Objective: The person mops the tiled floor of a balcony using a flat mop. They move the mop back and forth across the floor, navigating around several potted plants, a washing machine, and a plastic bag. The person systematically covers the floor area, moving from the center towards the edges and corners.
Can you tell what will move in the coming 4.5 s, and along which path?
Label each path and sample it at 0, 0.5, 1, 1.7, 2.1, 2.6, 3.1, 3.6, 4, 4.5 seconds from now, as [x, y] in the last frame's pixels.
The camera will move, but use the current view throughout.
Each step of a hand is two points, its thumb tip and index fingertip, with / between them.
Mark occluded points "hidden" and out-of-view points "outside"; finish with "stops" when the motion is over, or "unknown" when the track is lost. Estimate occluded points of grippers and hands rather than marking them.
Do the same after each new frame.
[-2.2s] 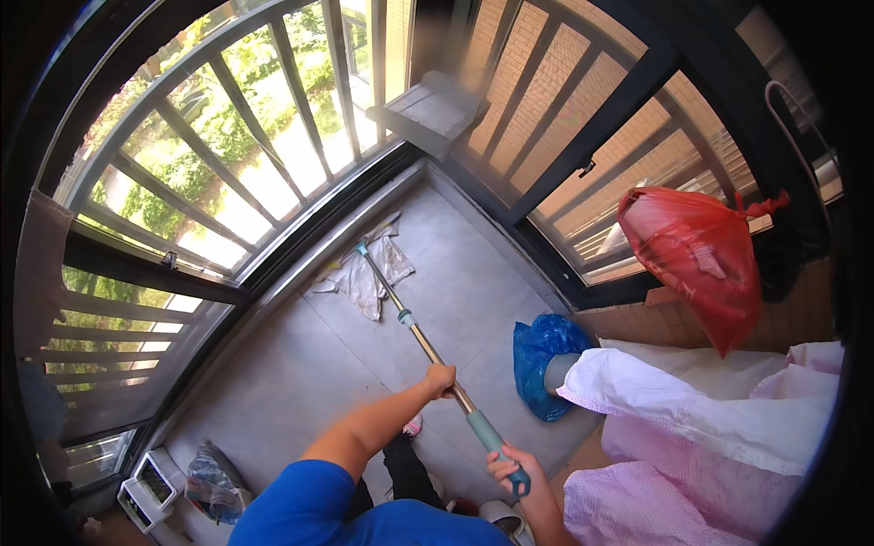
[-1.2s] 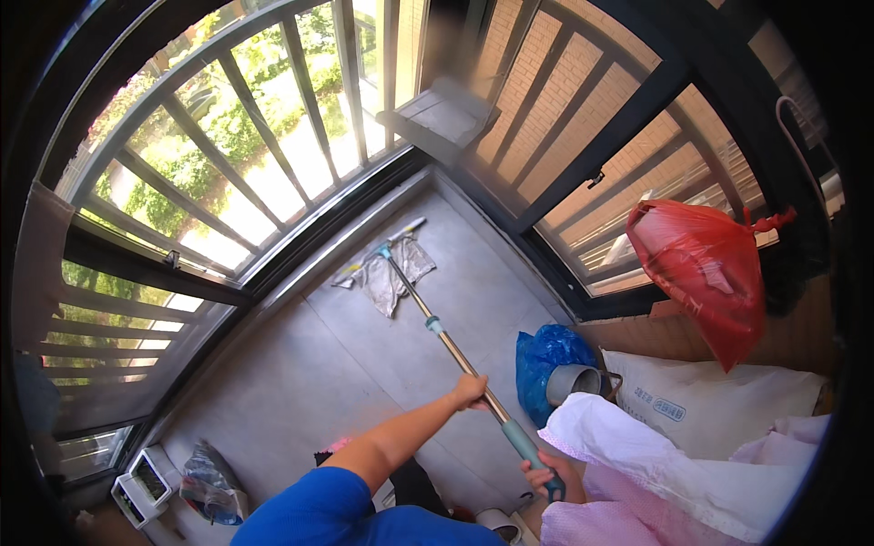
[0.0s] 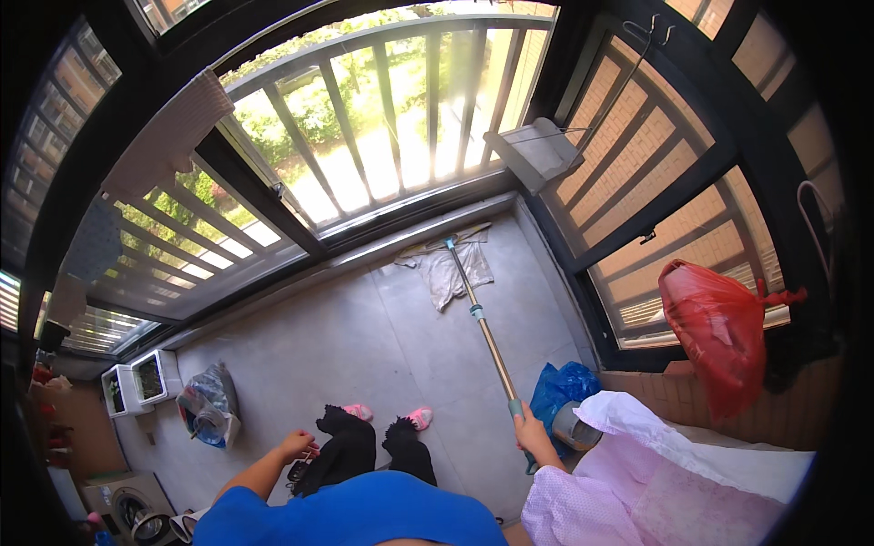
flat mop with teal grip and cloth head: [477, 313] [491, 326] [484, 322] [485, 350] [466, 348] [478, 341] [511, 286] [528, 282] [534, 329] [501, 334]
left hand: [312, 440]/[311, 440] [295, 451]/[294, 452] [296, 439]/[296, 439] [306, 420]/[306, 422] [338, 419]/[338, 421] [502, 422]/[501, 429] [552, 360]/[552, 369] [572, 350]/[570, 361] [570, 408]/[563, 420] [511, 421]/[498, 427]
right hand: [519, 420]/[526, 407] [543, 427]/[548, 414] [521, 430]/[527, 416] [513, 465]/[520, 451] [481, 483]/[483, 469] [506, 475]/[496, 490] [578, 399]/[569, 414] [601, 387]/[595, 401] [591, 455]/[584, 469] [508, 467]/[497, 467]

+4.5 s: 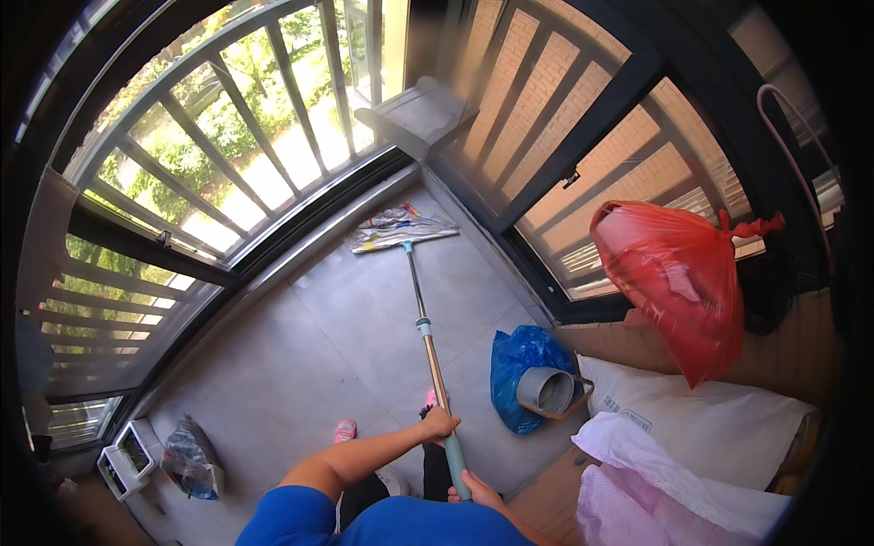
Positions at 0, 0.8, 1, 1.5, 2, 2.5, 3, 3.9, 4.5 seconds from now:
flat mop with teal grip and cloth head: [423, 328] [344, 365] [337, 382] [332, 366] [357, 319] [365, 246] [293, 333] [385, 267] [330, 312]
left hand: [460, 416]/[449, 425] [308, 469]/[311, 463] [287, 503]/[290, 491] [270, 486]/[275, 470] [246, 409]/[270, 407] [236, 275]/[251, 279] [157, 414]/[177, 418] [270, 341]/[296, 335] [208, 388]/[226, 387]
right hand: [463, 472]/[454, 472] [346, 421]/[349, 427] [307, 424]/[308, 427] [305, 402]/[304, 409] [325, 344]/[324, 349] [329, 255]/[323, 264] [250, 365]/[249, 376] [356, 286]/[353, 294] [296, 341]/[298, 346]

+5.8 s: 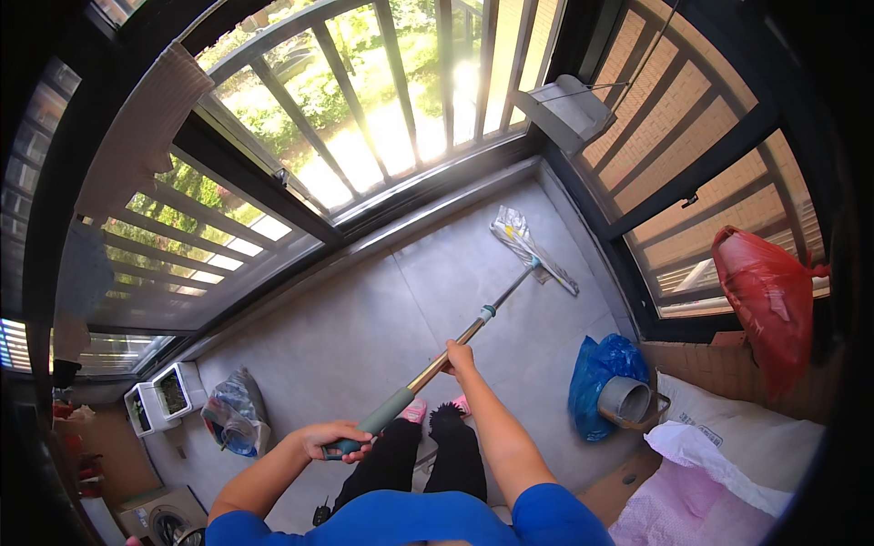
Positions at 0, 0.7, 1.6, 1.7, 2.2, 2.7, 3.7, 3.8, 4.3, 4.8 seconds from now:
flat mop with teal grip and cloth head: [486, 314] [504, 295] [489, 222] [506, 217] [504, 219] [442, 268] [416, 317] [417, 315] [526, 293] [441, 308]
left hand: [367, 439]/[376, 440] [361, 396]/[357, 392] [351, 256]/[347, 263] [370, 255]/[364, 261] [368, 258]/[362, 265] [292, 300]/[285, 300] [286, 336]/[281, 332] [281, 339]/[276, 335] [376, 346]/[368, 348] [295, 333]/[288, 328]
right hand: [445, 342]/[443, 349] [451, 306]/[444, 312] [464, 241]/[449, 244] [477, 238]/[462, 241] [475, 239]/[460, 242] [405, 280]/[388, 285] [375, 323]/[357, 328] [376, 321]/[359, 326] [490, 303]/[473, 307] [403, 313]/[385, 319]

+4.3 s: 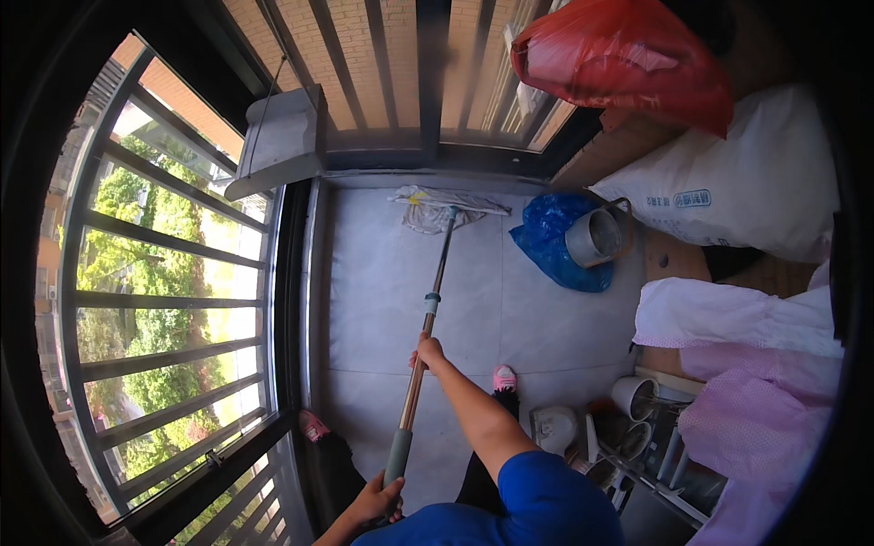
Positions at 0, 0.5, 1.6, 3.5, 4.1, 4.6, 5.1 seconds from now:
flat mop with teal grip and cloth head: [432, 303] [399, 395] [356, 400] [352, 359] [418, 357] [447, 387] [351, 344]
left hand: [402, 488]/[401, 488] [359, 542]/[352, 541] outside [349, 530]/[347, 514] [354, 457]/[374, 455] [487, 381]/[503, 386] [395, 339]/[401, 340]
right hand: [421, 333]/[416, 350] [386, 425]/[383, 442] [352, 427]/[353, 445] [354, 382]/[356, 398] [384, 347]/[394, 353] [539, 470]/[535, 461] [483, 455]/[472, 438]

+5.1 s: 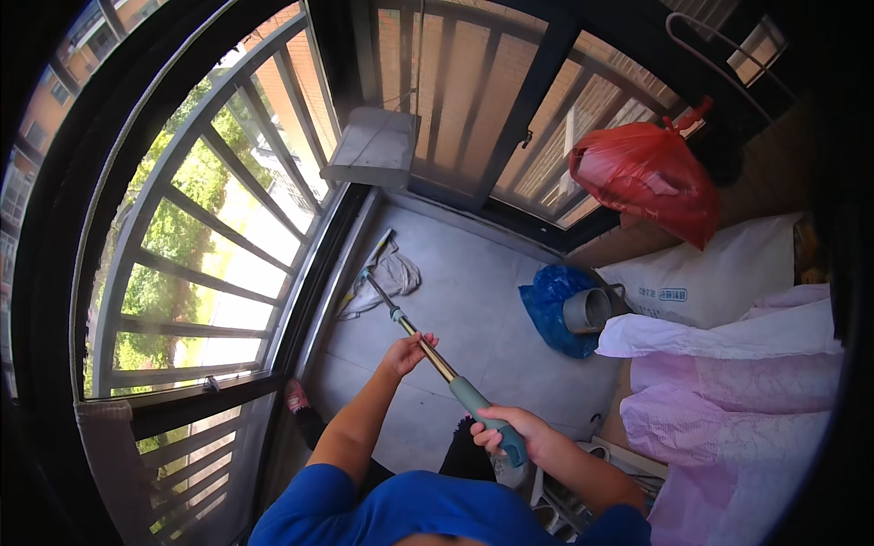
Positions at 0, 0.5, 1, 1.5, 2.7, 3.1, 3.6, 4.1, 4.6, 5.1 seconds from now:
flat mop with teal grip and cloth head: [400, 318] [417, 308] [488, 338] [437, 244] [453, 421] [492, 380] [509, 341] [494, 342] [463, 400] [409, 511]
left hand: [422, 332]/[427, 334] [462, 326]/[465, 336] [525, 381]/[524, 388] [461, 243]/[465, 249] [454, 474]/[444, 477] [492, 427]/[482, 431] [495, 390]/[491, 386] [482, 386]/[478, 386] [450, 440]/[448, 444] [406, 536]/[402, 539]
right hand: [485, 410]/[476, 403] [538, 371]/[533, 379] [586, 463]/[577, 466] [543, 248]/[538, 258] outside [488, 526]/[482, 533] [477, 466]/[473, 469] [469, 444]/[455, 453] [431, 499]/[410, 502] outside

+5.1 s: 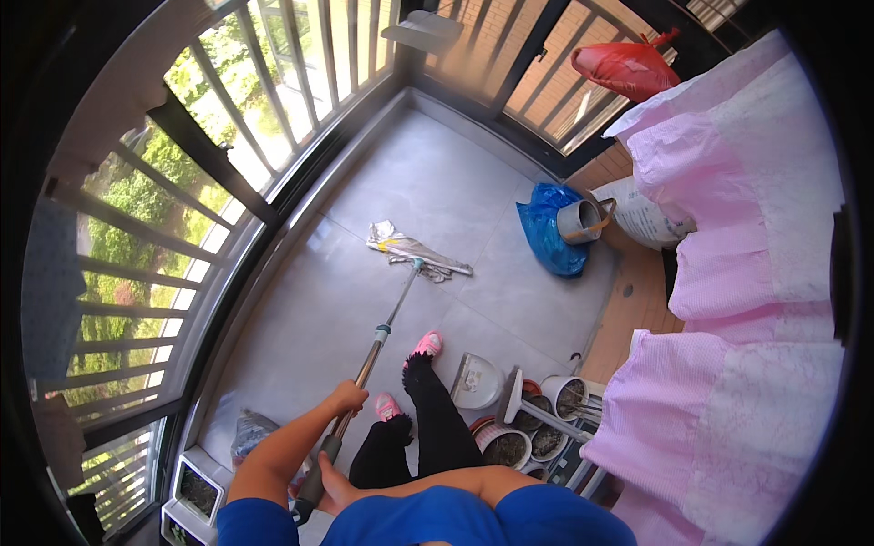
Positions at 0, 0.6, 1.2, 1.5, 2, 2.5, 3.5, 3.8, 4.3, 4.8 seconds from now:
flat mop with teal grip and cloth head: [382, 333] [413, 316] [467, 207] [420, 254] [428, 313] [406, 447] [410, 477] [439, 389] [450, 283] [451, 257]
left hand: [366, 389]/[360, 397] [324, 519]/[326, 517] [367, 516]/[369, 514] [342, 530]/[345, 527] [287, 502]/[288, 499] [363, 493]/[365, 491] [423, 513]/[421, 512] [438, 437]/[438, 428] [351, 405]/[351, 402] [300, 456]/[305, 457]
right hand: [319, 451]/[300, 466] [432, 296]/[432, 304] [492, 196]/[489, 209] [436, 301]/[427, 308] [434, 395]/[439, 386] [426, 538]/[433, 522] outside [433, 541]/[436, 531] [420, 395]/[422, 391] [413, 363]/[416, 361]

